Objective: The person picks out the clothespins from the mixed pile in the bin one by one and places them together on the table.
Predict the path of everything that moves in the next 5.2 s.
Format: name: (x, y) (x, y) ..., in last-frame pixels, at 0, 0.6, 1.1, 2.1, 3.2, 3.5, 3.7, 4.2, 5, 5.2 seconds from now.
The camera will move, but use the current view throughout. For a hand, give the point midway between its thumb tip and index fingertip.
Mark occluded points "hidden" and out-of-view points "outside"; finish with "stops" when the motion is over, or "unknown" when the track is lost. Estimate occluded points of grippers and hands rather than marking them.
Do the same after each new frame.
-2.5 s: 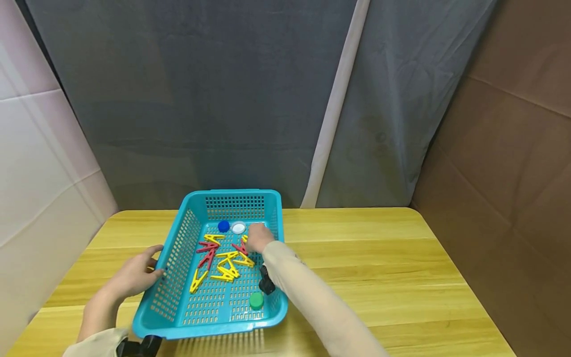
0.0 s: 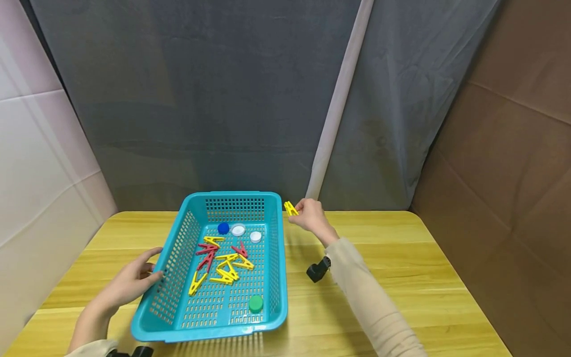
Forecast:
yellow clothespin: (291, 209) (303, 214) (310, 223) (305, 239) (304, 240) (305, 247) (305, 242) stops
right hand: (281, 215) (293, 219) (298, 230) (293, 245) (293, 247) (293, 237) (291, 229) (284, 218) (255, 211) (248, 213)

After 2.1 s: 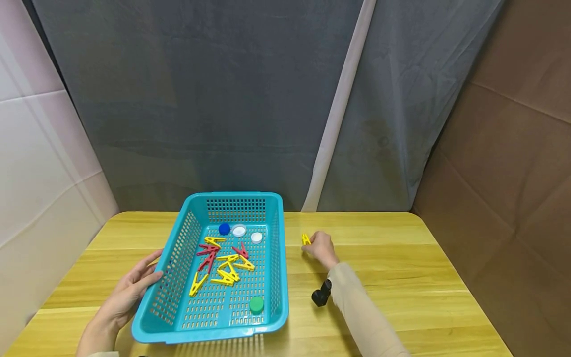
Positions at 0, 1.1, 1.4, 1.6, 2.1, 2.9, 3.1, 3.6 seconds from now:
right hand: (294, 246) (294, 248) (294, 238) (292, 230) (285, 219) (256, 212) (248, 213) (233, 217)

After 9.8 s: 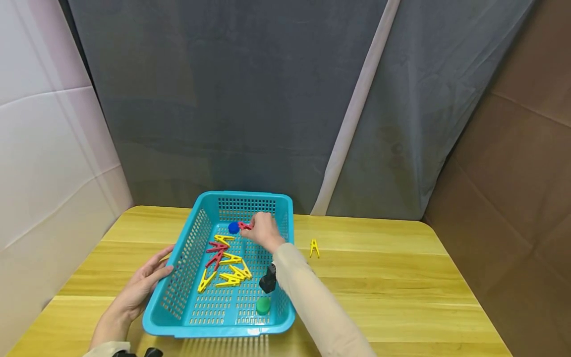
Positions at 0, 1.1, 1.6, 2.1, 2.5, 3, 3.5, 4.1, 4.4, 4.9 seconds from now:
red clothespin: (244, 226) (260, 216) (280, 212) (302, 218) (317, 224) (327, 232) (332, 241) stops
right hand: (236, 232) (248, 220) (267, 217) (288, 221) (303, 227) (314, 237) (319, 246) (317, 251) (318, 253) (317, 246)

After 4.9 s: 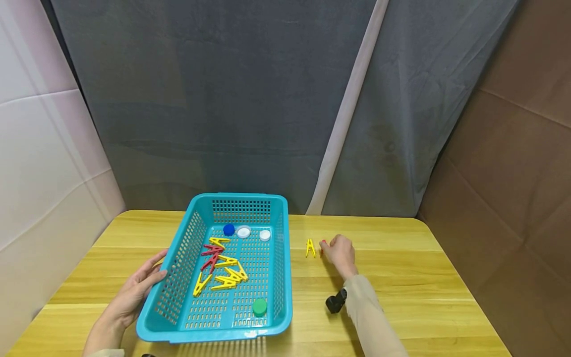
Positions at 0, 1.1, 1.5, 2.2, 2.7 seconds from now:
right hand: (313, 246) (288, 216) (273, 212) (248, 211) unknown

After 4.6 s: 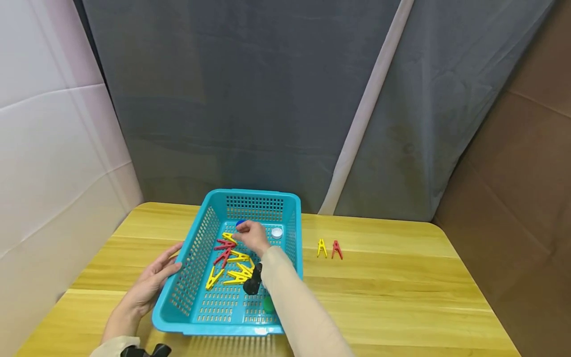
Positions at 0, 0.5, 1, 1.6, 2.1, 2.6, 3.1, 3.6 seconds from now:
yellow clothespin: (230, 237) (230, 237) (231, 237) (230, 239) (231, 239) (231, 231) (231, 220) hidden
right hand: (224, 232) (221, 234) (222, 237) (223, 238) (223, 239) (220, 232) (220, 220) unknown

